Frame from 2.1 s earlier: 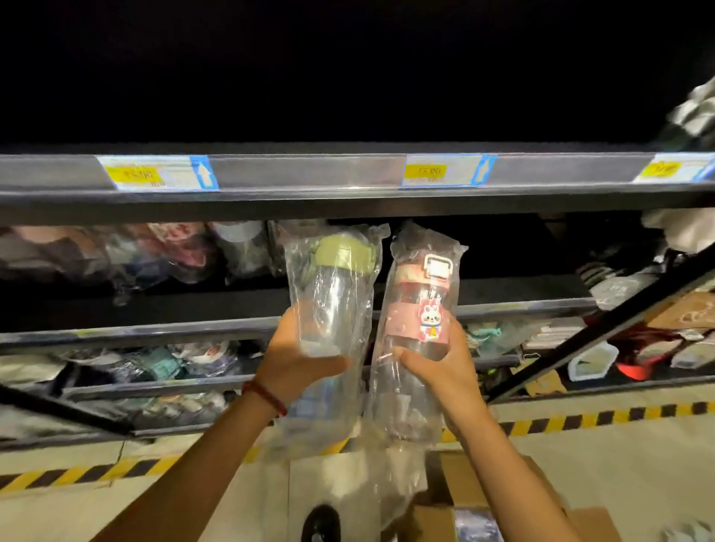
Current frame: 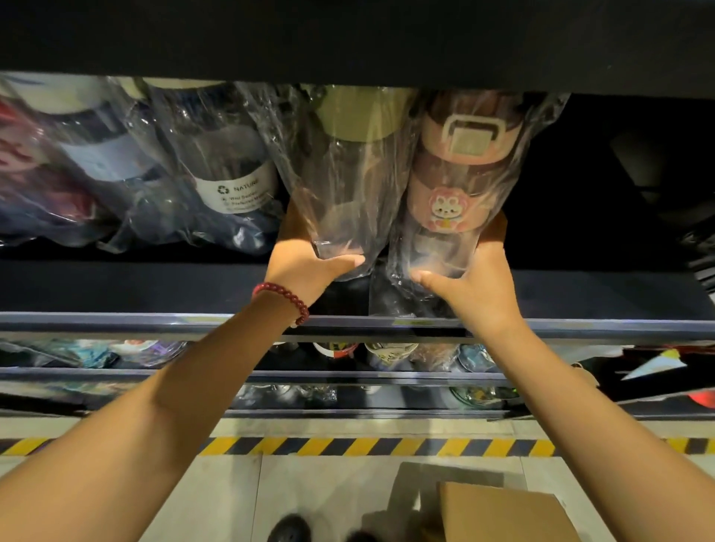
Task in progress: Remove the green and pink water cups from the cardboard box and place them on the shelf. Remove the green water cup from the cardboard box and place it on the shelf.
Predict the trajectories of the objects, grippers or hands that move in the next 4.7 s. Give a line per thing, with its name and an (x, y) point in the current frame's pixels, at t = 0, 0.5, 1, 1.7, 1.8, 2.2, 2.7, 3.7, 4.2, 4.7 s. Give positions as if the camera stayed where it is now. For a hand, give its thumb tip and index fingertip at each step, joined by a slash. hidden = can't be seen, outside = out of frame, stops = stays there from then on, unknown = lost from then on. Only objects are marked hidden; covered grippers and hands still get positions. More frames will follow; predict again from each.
pink bottle with bunny picture: (452, 196) (445, 193) (437, 191) stops

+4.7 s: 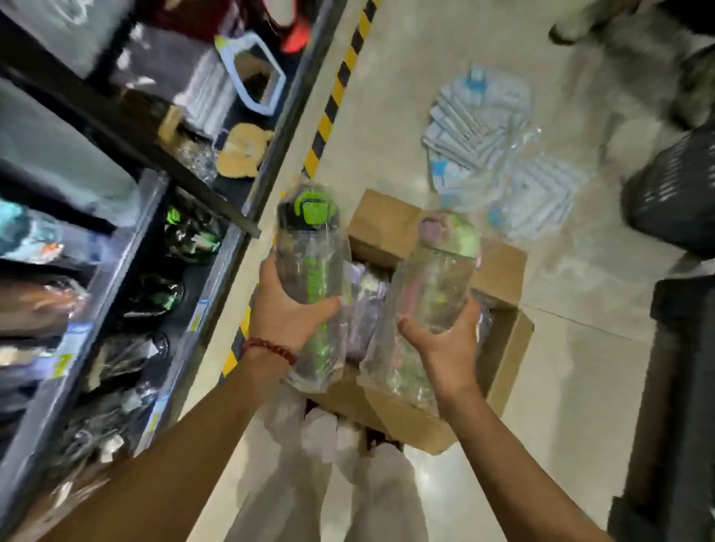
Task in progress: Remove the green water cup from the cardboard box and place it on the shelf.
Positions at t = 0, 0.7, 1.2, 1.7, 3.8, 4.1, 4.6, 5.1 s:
gray bottle with bright green latch and lettering: (311, 285) hidden hidden outside outside outside outside outside
pale green bottle with pink latch and lettering: (427, 307) hidden hidden outside outside outside outside outside

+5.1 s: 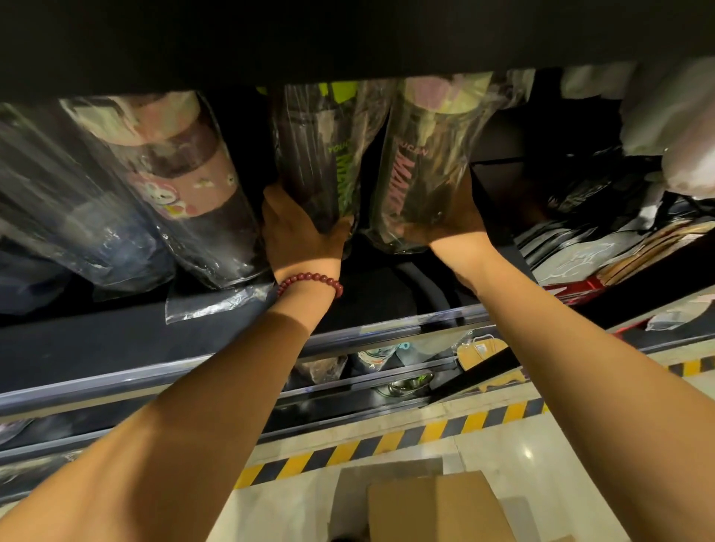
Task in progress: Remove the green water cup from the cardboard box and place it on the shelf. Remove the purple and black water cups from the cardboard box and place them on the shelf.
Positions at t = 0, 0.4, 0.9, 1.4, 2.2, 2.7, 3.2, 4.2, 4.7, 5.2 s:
gray bottle with bright green latch and lettering: (320, 156) (325, 160) (311, 190) stops
pale green bottle with pink latch and lettering: (425, 162) (423, 165) (421, 183) stops
left hand: (345, 215)/(274, 188) (358, 224)/(282, 181) outside/(394, 476) unknown
right hand: (404, 219)/(431, 182) (418, 223)/(432, 195) outside unknown

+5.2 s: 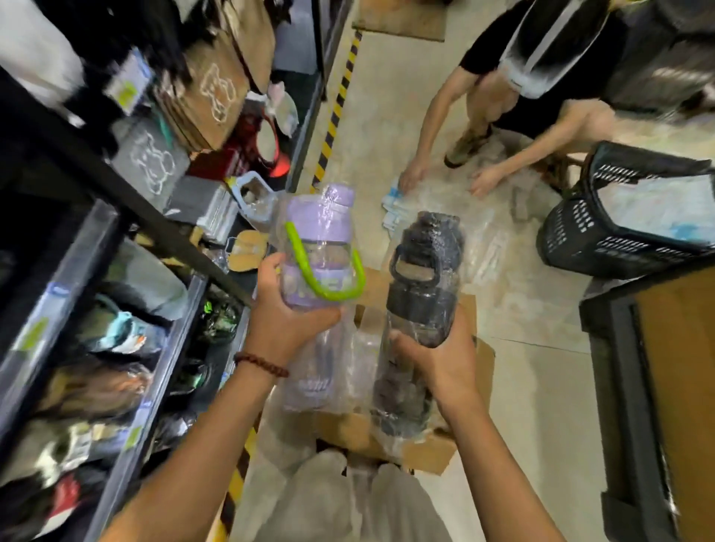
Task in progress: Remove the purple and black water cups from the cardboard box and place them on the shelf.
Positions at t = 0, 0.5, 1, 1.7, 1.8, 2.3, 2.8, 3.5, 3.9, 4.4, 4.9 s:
purple bottle with lime-green handle: (317, 296) (245, 505) outside hidden hidden hidden hidden hidden hidden hidden hidden
black translucent bottle: (417, 322) (427, 418) outside hidden hidden hidden hidden hidden hidden hidden hidden
left hand: (342, 310)/(302, 258) (293, 499)/(171, 453) outside unknown
right hand: (388, 336)/(425, 297) (400, 456)/(409, 344) outside unknown

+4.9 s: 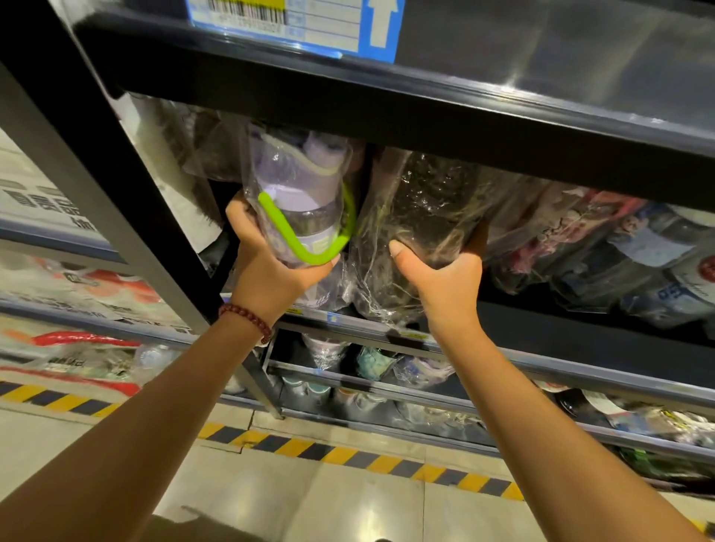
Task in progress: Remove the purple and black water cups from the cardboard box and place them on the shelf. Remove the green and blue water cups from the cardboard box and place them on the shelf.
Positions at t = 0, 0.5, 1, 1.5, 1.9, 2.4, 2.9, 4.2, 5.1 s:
purple bottle with lime-green handle: (302, 218) (305, 218) (311, 218) (315, 223) (316, 222) (316, 234) stops
black translucent bottle: (419, 232) (414, 232) (416, 235) (420, 238) (419, 233) (418, 247) stops
left hand: (336, 257)/(286, 205) (335, 257)/(306, 232) (340, 261)/(268, 215) (347, 277)/(251, 199) (336, 275)/(286, 229) (324, 338)/(274, 262) outside unknown
right hand: (392, 244)/(423, 277) (377, 252)/(414, 269) (385, 273)/(408, 245) (386, 276)/(423, 233) (381, 283)/(419, 265) (430, 336)/(480, 280) outside unknown

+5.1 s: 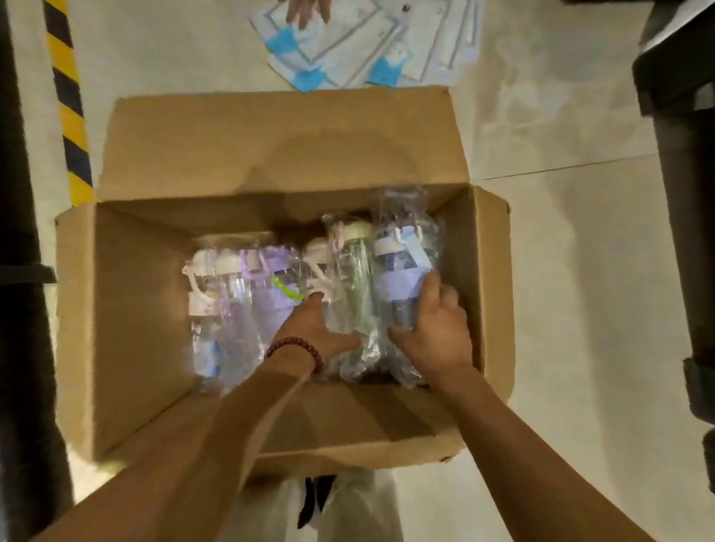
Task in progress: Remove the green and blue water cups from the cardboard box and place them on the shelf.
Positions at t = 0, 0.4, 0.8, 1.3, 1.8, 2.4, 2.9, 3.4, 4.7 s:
pale green bottle with pink loop handle: (357, 296) (358, 294) (301, 337) hidden hidden hidden hidden hidden hidden
clear bottle with blue lid and band: (404, 291) (404, 296) (370, 329) hidden hidden hidden hidden hidden hidden
left hand: (361, 336)/(322, 291) (378, 317)/(340, 297) (331, 362)/(292, 334) unknown
right hand: (387, 324)/(431, 270) (373, 314)/(419, 267) (335, 362)/(382, 289) unknown

